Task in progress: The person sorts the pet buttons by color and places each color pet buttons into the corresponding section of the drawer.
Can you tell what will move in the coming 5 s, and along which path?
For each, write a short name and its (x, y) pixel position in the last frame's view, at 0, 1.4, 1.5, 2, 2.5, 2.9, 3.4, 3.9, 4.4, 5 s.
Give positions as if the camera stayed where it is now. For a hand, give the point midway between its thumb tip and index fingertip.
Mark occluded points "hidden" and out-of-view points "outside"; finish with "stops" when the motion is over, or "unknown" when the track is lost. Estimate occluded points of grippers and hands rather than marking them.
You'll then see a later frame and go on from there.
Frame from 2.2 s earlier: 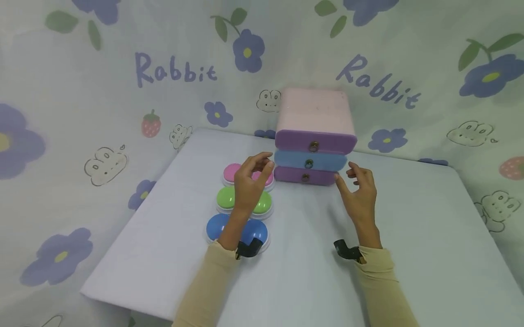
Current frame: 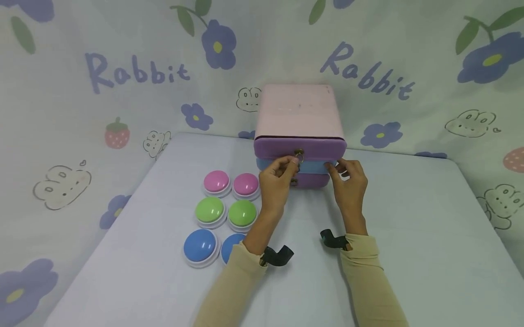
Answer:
purple drawer: (300, 148) (301, 160) (302, 160) (302, 164) (301, 169) (303, 171) (304, 175) (302, 180) stops
left hand: (289, 160) (290, 175) (290, 176) (290, 181) (287, 190) (291, 195) (292, 201) (280, 209) (207, 239) (188, 248)
right hand: (324, 161) (327, 165) stops

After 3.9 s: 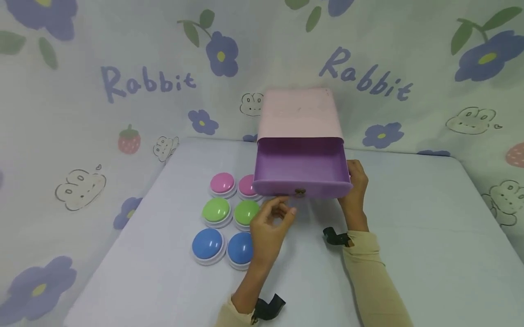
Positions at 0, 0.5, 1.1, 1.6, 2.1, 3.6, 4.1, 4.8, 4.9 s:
blue pet button: (208, 245) (208, 245) (206, 243) (202, 244) (217, 207) (278, 153) (282, 170) stops
left hand: (282, 207) (213, 236) (195, 246) (192, 246) (204, 211) (268, 154) (243, 177) (231, 231) (232, 235)

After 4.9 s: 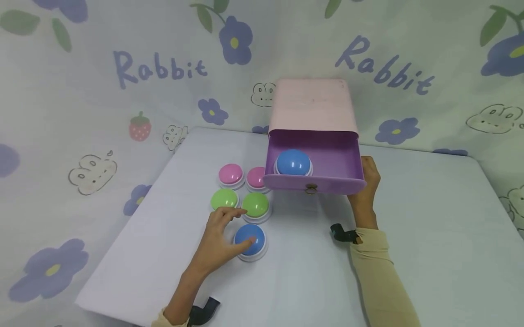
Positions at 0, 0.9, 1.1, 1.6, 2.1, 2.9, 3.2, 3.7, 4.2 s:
blue pet button: (250, 241) (249, 241) (250, 238) (248, 216) (260, 177) (332, 146) (338, 147) (344, 155) (348, 152)
left hand: (241, 227) (240, 244) (241, 240) (237, 217) (246, 178) (319, 148) (324, 148) (328, 152) (313, 176)

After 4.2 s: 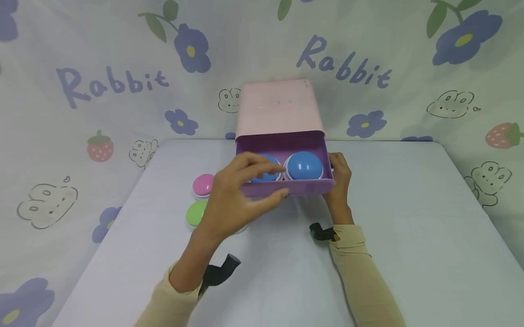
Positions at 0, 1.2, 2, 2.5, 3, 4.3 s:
purple drawer: (287, 182) (280, 178) (279, 161) (279, 154) (279, 147) (280, 138)
left hand: (276, 182) (267, 194) (266, 173) (267, 163) (266, 156) (268, 154)

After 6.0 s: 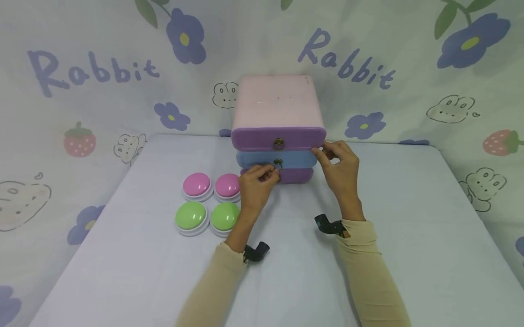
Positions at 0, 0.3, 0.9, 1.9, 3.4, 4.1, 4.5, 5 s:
light blue drawer: (278, 159) (278, 162) (278, 169) (279, 178) (279, 188) stops
left hand: (268, 171) (268, 173) (268, 184) (268, 202) (269, 228) (200, 231) (179, 222) (179, 221)

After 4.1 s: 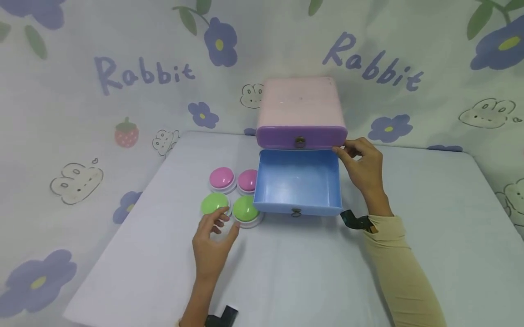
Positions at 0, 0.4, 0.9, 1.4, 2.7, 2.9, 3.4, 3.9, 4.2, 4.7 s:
green pet button: (215, 204) (215, 206) (215, 206) (212, 203) (248, 182) (258, 180) (274, 179) (281, 191) stops
left hand: (224, 218) (205, 210) (205, 210) (202, 206) (237, 184) (248, 182) (262, 179) (239, 180) (232, 194) (231, 209)

